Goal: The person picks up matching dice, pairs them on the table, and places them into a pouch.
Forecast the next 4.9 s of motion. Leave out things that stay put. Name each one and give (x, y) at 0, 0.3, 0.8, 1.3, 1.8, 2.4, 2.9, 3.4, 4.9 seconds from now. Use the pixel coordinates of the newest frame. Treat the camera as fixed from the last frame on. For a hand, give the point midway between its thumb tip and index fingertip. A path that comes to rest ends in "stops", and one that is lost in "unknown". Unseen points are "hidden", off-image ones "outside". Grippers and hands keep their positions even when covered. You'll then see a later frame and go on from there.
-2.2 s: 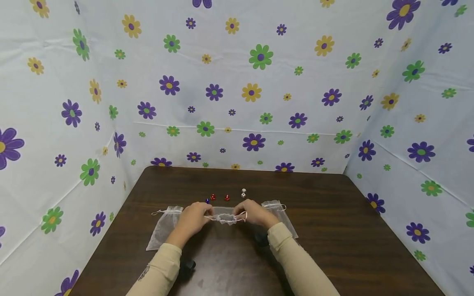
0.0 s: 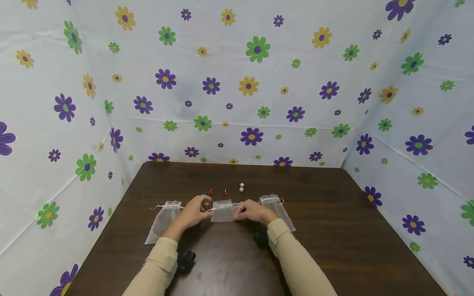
left hand: (211, 210) (217, 209) (218, 214) (219, 216) (219, 217) (219, 218) (219, 218) (219, 219) (217, 223)
right hand: (233, 221) (234, 221) (234, 222) (234, 222) (235, 223) (237, 218) (243, 196) (239, 190) (237, 192)

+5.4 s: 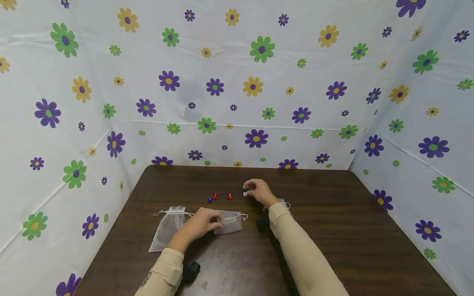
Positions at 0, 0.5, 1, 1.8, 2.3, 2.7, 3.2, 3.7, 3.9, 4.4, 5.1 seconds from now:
white die: (244, 187) (245, 188) (245, 188) (248, 188) (251, 192) (249, 195) stops

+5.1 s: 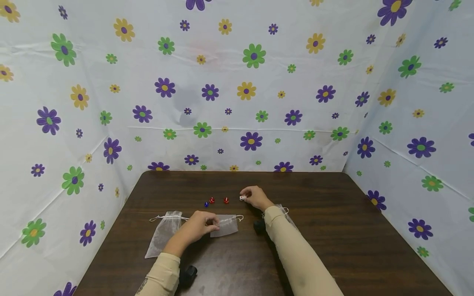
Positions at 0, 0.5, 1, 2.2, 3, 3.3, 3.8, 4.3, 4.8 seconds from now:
white die: (244, 197) (244, 197) (245, 193) (235, 182) (232, 189) (230, 193) (229, 199) (227, 205) (229, 233)
right hand: (242, 200) (242, 199) (242, 193) (230, 183) (228, 190) (226, 194) (225, 200) (223, 207) (227, 200)

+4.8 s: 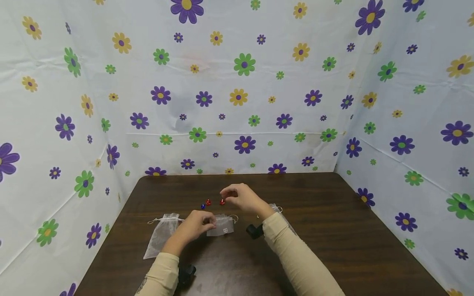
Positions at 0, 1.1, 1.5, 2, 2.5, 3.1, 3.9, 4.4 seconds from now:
right hand: (222, 199) (236, 198) stops

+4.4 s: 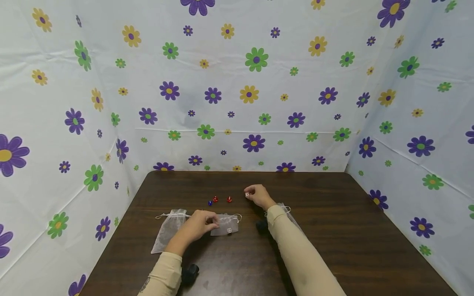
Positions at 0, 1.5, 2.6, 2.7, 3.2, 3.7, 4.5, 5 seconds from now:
white die: (247, 194) (248, 190) (243, 185) (241, 185) (235, 186) (233, 190) (230, 206) (229, 228)
right hand: (245, 196) (246, 190) (239, 185) (238, 185) (232, 186) (229, 191) (227, 199) (229, 205)

